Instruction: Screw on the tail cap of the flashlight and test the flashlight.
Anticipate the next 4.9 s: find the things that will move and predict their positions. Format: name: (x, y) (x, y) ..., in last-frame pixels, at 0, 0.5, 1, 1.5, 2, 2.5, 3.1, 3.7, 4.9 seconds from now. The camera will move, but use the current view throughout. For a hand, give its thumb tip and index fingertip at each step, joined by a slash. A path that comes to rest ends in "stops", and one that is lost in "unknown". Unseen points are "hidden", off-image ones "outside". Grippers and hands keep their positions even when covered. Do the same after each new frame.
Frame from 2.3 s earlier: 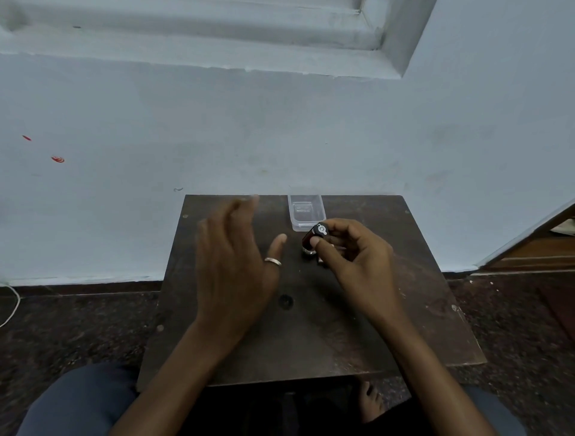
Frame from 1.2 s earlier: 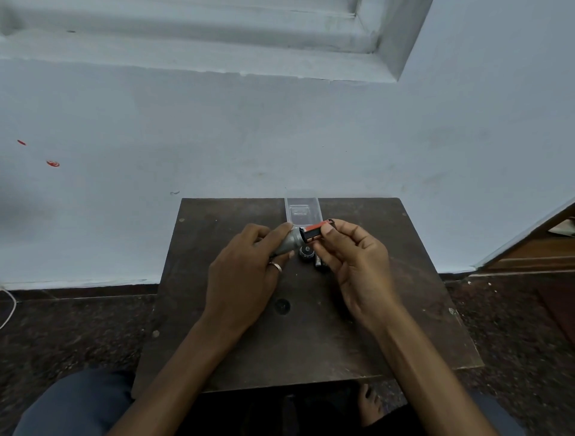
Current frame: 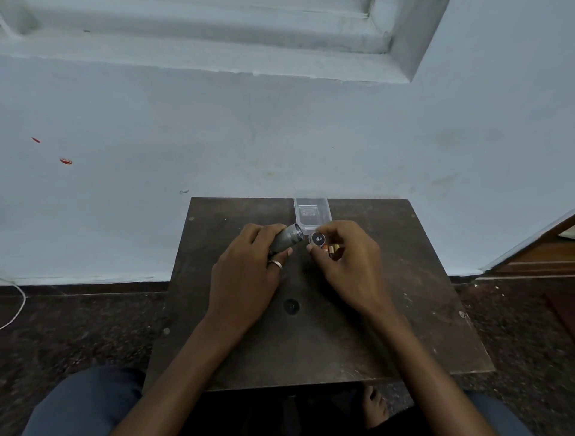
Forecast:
silver tail cap: (319, 239) (319, 234) (318, 244) (318, 248) stops
left hand: (287, 250)/(282, 225) (279, 257)/(282, 233) (279, 263)/(287, 238) stops
right hand: (313, 247)/(319, 234) (318, 245)/(321, 225) (314, 257)/(315, 235) (315, 262)/(314, 239) (316, 252)/(318, 244) (322, 231)/(323, 273) (313, 253)/(314, 244) (320, 237)/(319, 274) (313, 265)/(313, 242)

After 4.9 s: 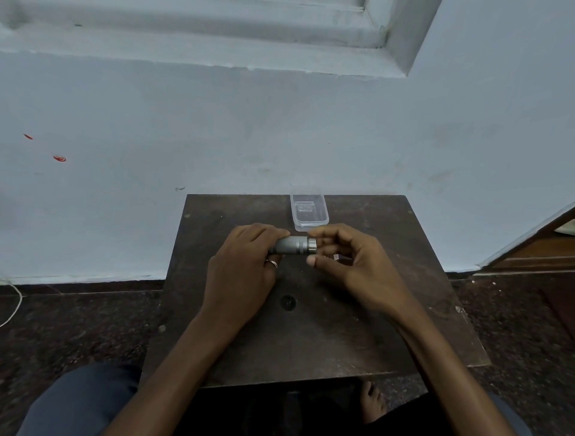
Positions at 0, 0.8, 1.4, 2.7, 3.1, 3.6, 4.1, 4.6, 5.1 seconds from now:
silver flashlight: (282, 245) (288, 247) (288, 240) (291, 241) (291, 239) (291, 236) (292, 237) (299, 229) (311, 234)
silver tail cap: (312, 245) (321, 243) (325, 243) (327, 242) (326, 239) (327, 237) (325, 237) (333, 223) (343, 226)
left hand: (272, 258)/(284, 234) (290, 263)/(281, 226) (274, 239)/(270, 226) (275, 236)/(275, 225) (276, 234)/(274, 223) (274, 233)/(272, 219) (275, 235)/(274, 221) (286, 238)/(275, 217) (281, 222)/(282, 218)
right hand: (309, 260)/(309, 237) (317, 256)/(313, 235) (327, 236)/(323, 242) (329, 228)/(328, 261) (327, 236)/(326, 246) (323, 241)/(320, 233) (325, 235)/(321, 236) (332, 224)/(339, 216) (330, 223)/(339, 220)

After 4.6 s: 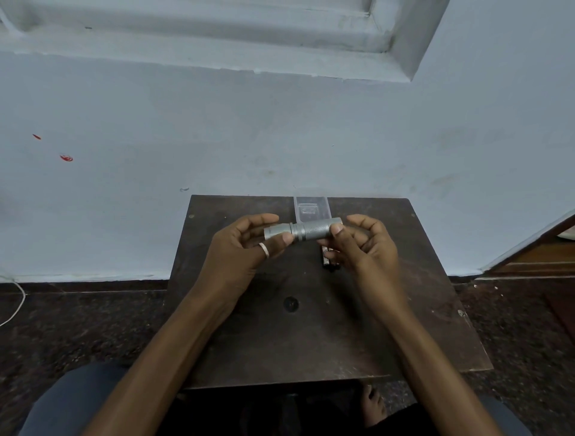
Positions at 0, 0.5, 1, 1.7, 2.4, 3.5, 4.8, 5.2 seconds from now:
silver flashlight: (303, 231) (315, 236) (327, 231) (351, 222) (351, 222) (348, 210) (340, 226) (345, 224)
silver tail cap: (337, 226) (347, 229) (361, 222) (386, 214) (387, 213) (383, 220) (375, 214) (381, 215)
left hand: (290, 240)/(279, 219) (285, 224)/(286, 220) (198, 190)/(255, 197) (202, 188)/(252, 195) (196, 187)/(249, 197) (205, 194)/(248, 205) (202, 191)/(251, 202) (201, 191)/(253, 203)
right hand: (336, 227)/(343, 219) (334, 225)/(343, 222) (349, 218)/(358, 217) (373, 213)/(385, 209) (376, 213)/(385, 208) (369, 215)/(380, 211) (364, 218)/(373, 213) (370, 214)/(372, 213)

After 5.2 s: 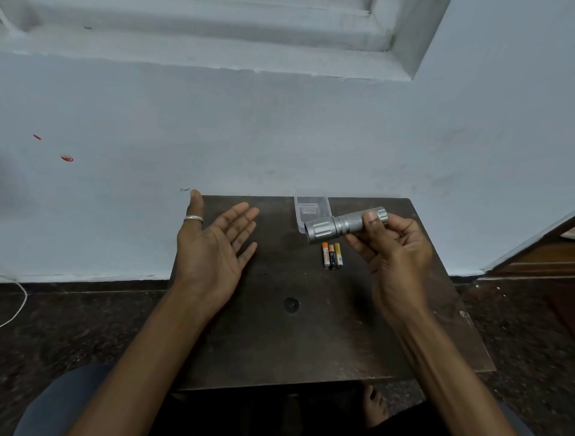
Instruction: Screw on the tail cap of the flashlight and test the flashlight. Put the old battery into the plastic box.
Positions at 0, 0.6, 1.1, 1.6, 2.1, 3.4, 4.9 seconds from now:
silver flashlight: (346, 224) (324, 232) (261, 206) (209, 180) stops
silver tail cap: (382, 215) (357, 217) (270, 190) (205, 162) stops
orange and white battery: (325, 255) (325, 255) (325, 255) (325, 255) hidden (306, 207) hidden
black and copper battery: (332, 256) (332, 256) (332, 256) (332, 256) hidden (331, 246) (313, 215)
yellow and white battery: (339, 254) (339, 254) (339, 254) (339, 254) hidden (338, 252) (312, 207)
left hand: (201, 192)/(254, 203) (311, 260)/(304, 224) (243, 235)/(251, 215) (205, 200)/(204, 193) (271, 240)/(257, 218) (295, 209)/(297, 202) (296, 210)/(295, 202)
right hand: (371, 214)/(373, 213) (342, 223)/(362, 210) (247, 227)/(254, 216) (210, 196)/(216, 191) (273, 212)/(276, 210) (342, 246)/(338, 242) (328, 203)/(320, 199)

